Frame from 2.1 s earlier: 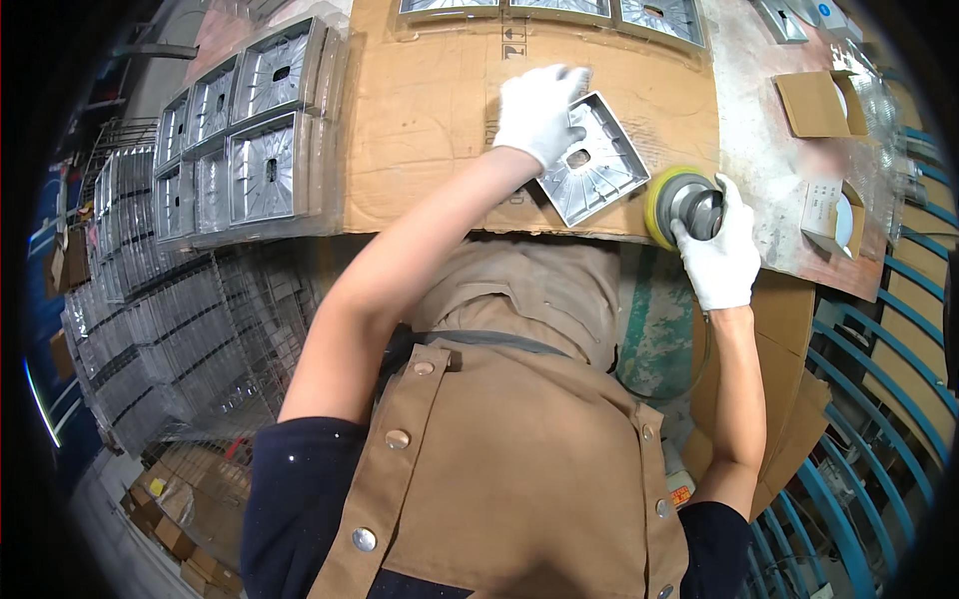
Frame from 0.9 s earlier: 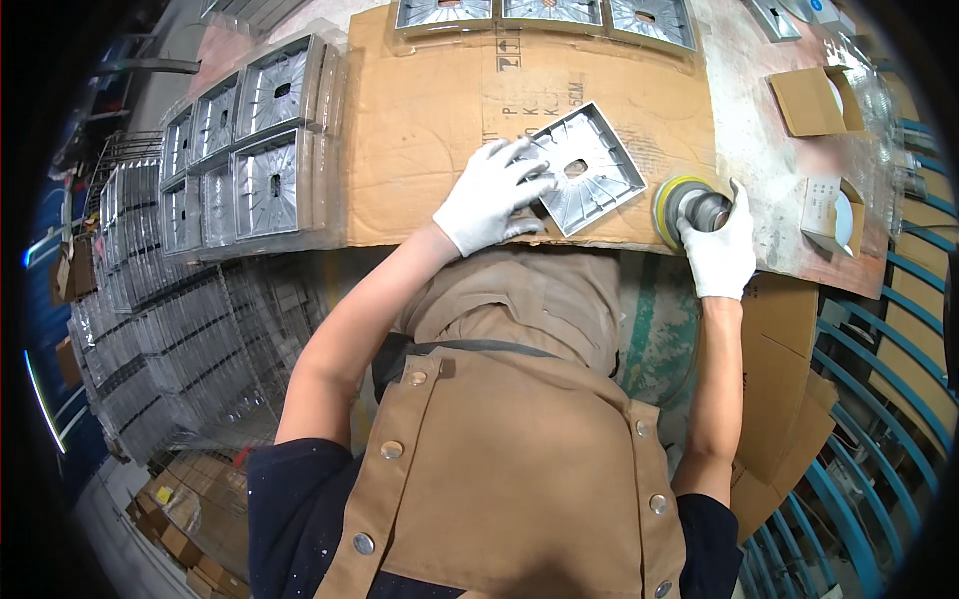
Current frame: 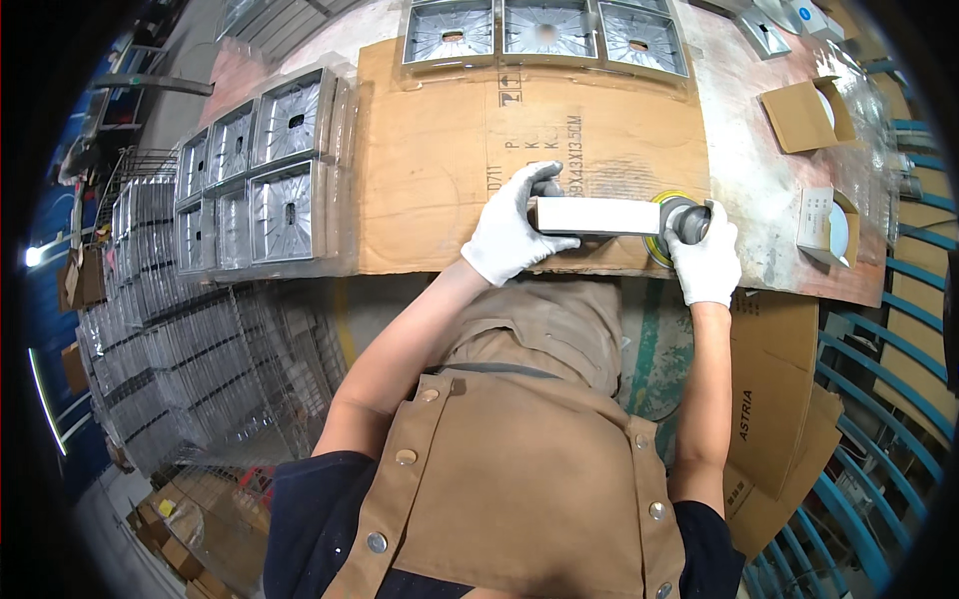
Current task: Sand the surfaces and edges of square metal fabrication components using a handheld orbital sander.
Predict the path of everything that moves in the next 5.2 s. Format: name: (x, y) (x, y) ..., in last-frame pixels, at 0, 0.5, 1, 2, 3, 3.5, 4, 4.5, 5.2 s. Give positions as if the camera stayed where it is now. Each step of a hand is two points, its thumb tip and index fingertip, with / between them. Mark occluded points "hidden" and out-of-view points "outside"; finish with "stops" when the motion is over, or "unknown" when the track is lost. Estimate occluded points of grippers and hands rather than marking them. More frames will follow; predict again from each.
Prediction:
square silver metal component: (596, 219) (604, 218) (618, 211) (649, 197) (654, 188) (651, 189) (645, 195) (613, 206) (602, 211)
orbital sander with yellow pad: (680, 226) (701, 231) (570, 225) (591, 236) (574, 231) (572, 234) (571, 231) (596, 240) (612, 239)
left hand: (578, 248)/(562, 173) (586, 243)/(570, 205) (576, 221)/(576, 207) (583, 222)/(576, 206) (584, 217)/(579, 206) (586, 222)/(581, 205) (588, 225)/(582, 205) (583, 232)/(576, 212) (580, 232)/(572, 214)
right hand: (673, 232)/(710, 201) (699, 236)/(741, 203) (583, 259)/(567, 194) (607, 261)/(592, 191) (595, 261)/(583, 195) (588, 259)/(575, 192) (585, 264)/(578, 201) (612, 271)/(607, 203) (638, 259)/(623, 204)

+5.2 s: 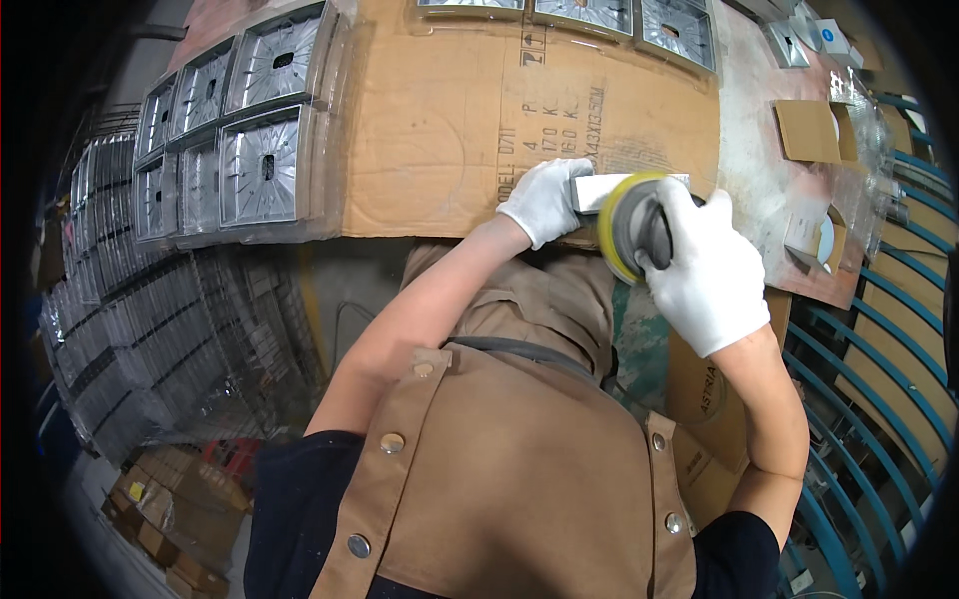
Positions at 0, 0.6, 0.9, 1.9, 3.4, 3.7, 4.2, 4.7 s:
orbital sander with yellow pad: (647, 228) (628, 241) (628, 242) (643, 227) (610, 192) (723, 199) (677, 190) (702, 187)
left hand: (591, 207)/(585, 187) (594, 202)/(589, 188) (597, 201)/(589, 187) (597, 207)/(591, 188) (596, 204)/(595, 178) (608, 219)/(591, 189) stops
right hand: (669, 251)/(664, 195) (640, 270)/(642, 199) (642, 271)/(644, 201) (665, 246)/(664, 188) (624, 228)/(627, 153) (718, 212)/(747, 156) (685, 216)/(696, 151) (700, 200)/(731, 141)

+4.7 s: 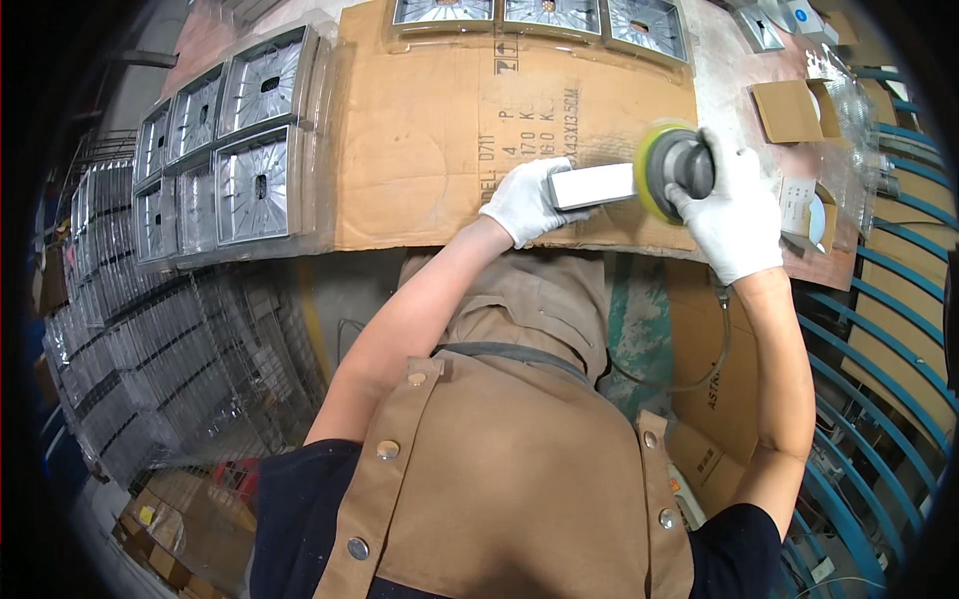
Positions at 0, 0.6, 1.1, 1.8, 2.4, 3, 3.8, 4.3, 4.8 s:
square silver metal component: (602, 186) (605, 188) (606, 187) (608, 187) (606, 189) (607, 189) (607, 190) (571, 190) (602, 185)
orbital sander with yellow pad: (677, 174) (727, 186) (639, 230) (643, 234) (677, 217) (672, 201) (681, 164) (642, 184) (720, 183)
left hand: (592, 212)/(576, 190) (571, 211)/(571, 186) (573, 212)/(571, 190) (579, 208)/(573, 191) (586, 214)/(574, 193) unknown
right hand: (678, 187)/(701, 124) (724, 201)/(752, 150) (649, 256)/(659, 184) (653, 260)/(665, 191) (686, 229)/(705, 166) (679, 209)/(694, 150) (682, 178)/(706, 125) (647, 207)/(665, 154) (719, 192)/(747, 146)

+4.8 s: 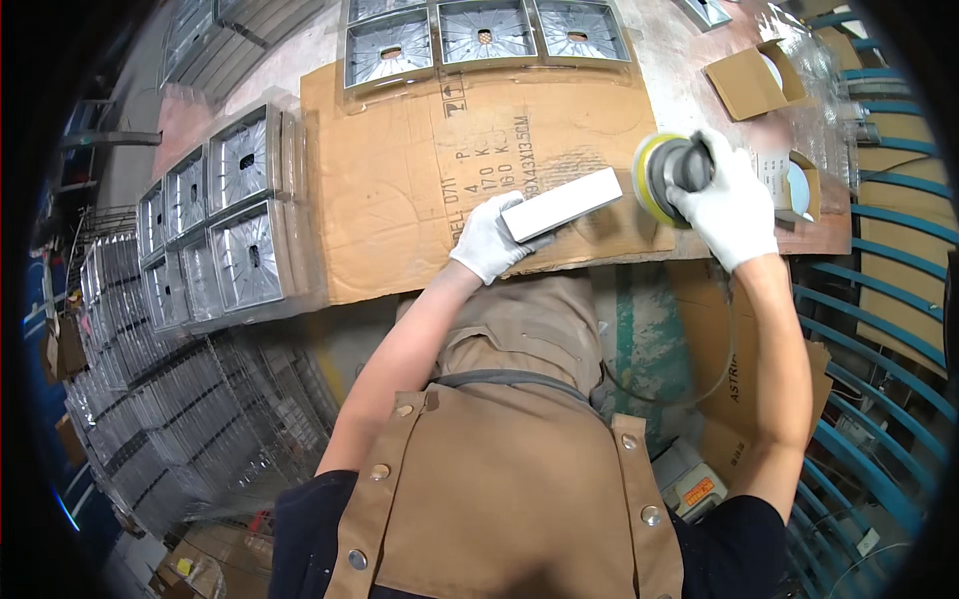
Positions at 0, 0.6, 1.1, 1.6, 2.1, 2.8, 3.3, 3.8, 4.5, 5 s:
square silver metal component: (562, 205) (561, 206) (561, 203) (559, 205) (566, 206) (544, 213) (567, 199) (576, 202) (543, 204) (545, 209)
orbital sander with yellow pad: (674, 178) (625, 230) (626, 216) (633, 231) (618, 251) (594, 190) (636, 169) (639, 189) (629, 202) (648, 191)
left hand: (536, 219)/(533, 199) (546, 242)/(535, 213) (546, 242)/(539, 210) (547, 235)/(539, 204) (554, 243)/(544, 212) (549, 240)/(542, 209) (558, 235)/(539, 208) (557, 230)/(554, 187) (543, 239)/(518, 210) (535, 241)/(516, 219)
right hand: (675, 187)/(695, 132) (635, 247)/(643, 190) (640, 229)/(648, 171) (645, 247)/(654, 183) (627, 259)/(631, 206) (598, 201)/(607, 141) (641, 172)/(660, 107) (630, 209)/(660, 170) (622, 196)/(649, 172) (649, 206)/(678, 146)

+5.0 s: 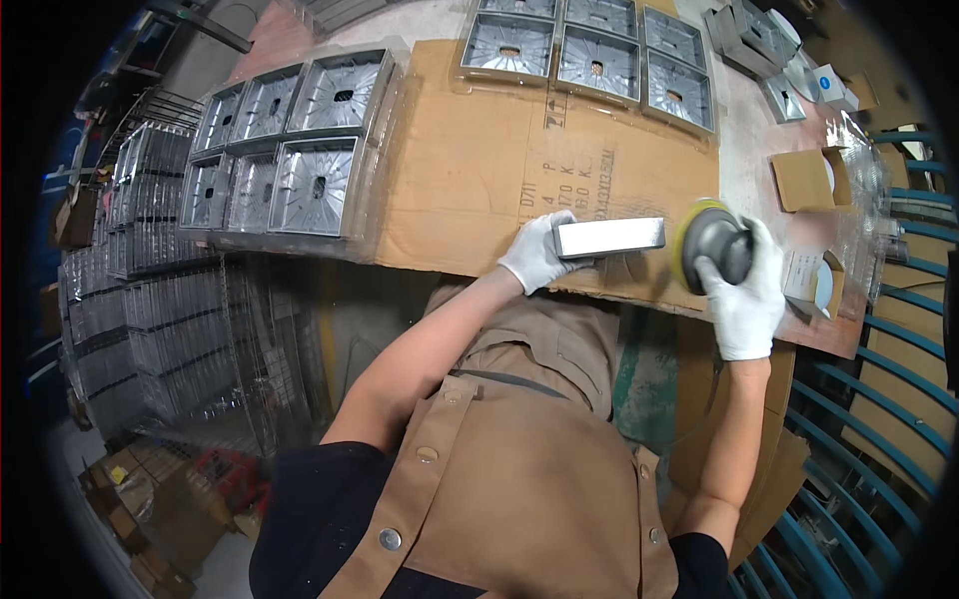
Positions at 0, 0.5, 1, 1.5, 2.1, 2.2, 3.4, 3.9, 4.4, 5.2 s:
square silver metal component: (608, 238) (590, 245) (605, 243) (599, 245) (605, 244) (621, 244) (623, 233) (655, 225) (655, 226) hidden
orbital sander with yellow pad: (712, 247) (635, 243) (654, 232) (638, 227) (649, 218) (683, 229) (600, 279) (591, 261) (590, 261) (585, 242)
left hand: (591, 264)/(578, 239) (582, 260)/(582, 233) (579, 259)/(581, 239) (574, 256)/(585, 237) (586, 261)/(585, 239) (588, 266)/(587, 236) (595, 248)/(584, 241) (593, 248)/(591, 238) (594, 246)/(588, 239) (593, 261)/(598, 227)
right hand: (708, 261)/(747, 216) (646, 262)/(654, 205) (654, 240)/(672, 185) (644, 239)/(654, 181) (654, 231)/(662, 174) (682, 245)/(698, 186) (613, 304)/(606, 238) (611, 290)/(600, 225) (611, 291)/(601, 226) (596, 277)/(595, 214)

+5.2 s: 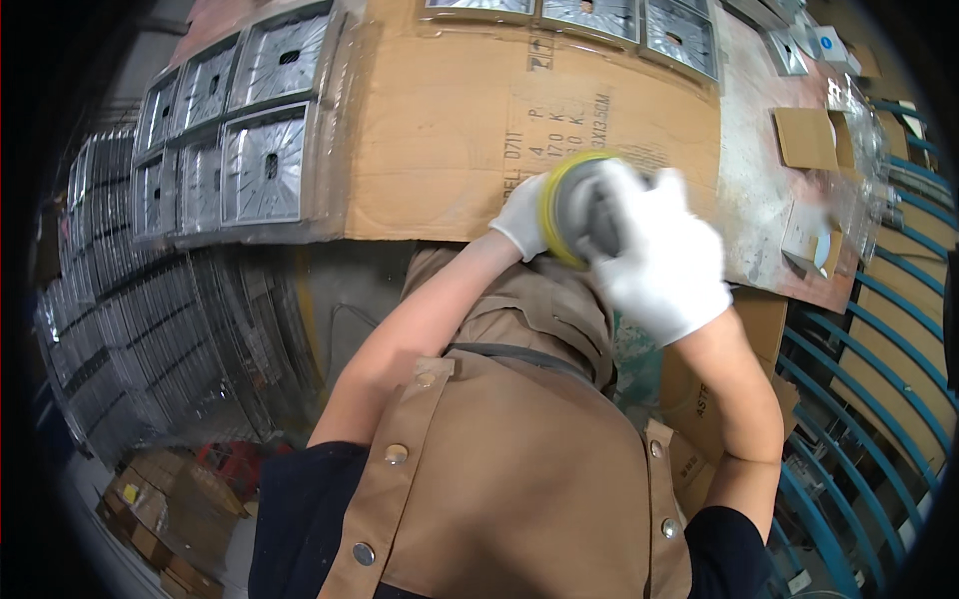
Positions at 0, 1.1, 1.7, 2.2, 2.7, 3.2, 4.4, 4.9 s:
square silver metal component: hidden (567, 205) (601, 204) (610, 206) (610, 206) (610, 203) (577, 199) (573, 200)
orbital sander with yellow pad: (590, 210) (650, 202) (667, 241) (678, 246) (683, 244) (691, 233) (695, 260) (657, 246)
left hand: (590, 219)/(594, 182) (580, 209)/(578, 193) (585, 225)/(585, 202) (583, 219)/(581, 204) (583, 220)/(581, 203) (586, 220)/(583, 201) (551, 223)/(572, 209) (548, 225)/(546, 219)
right hand: (603, 248)/(603, 178) (651, 231)/(666, 179) (673, 277)/(697, 215) (682, 275)/(709, 214) (688, 264)/(713, 206) (694, 250)/(724, 193) (686, 273)/(729, 244) (654, 257)/(684, 221)

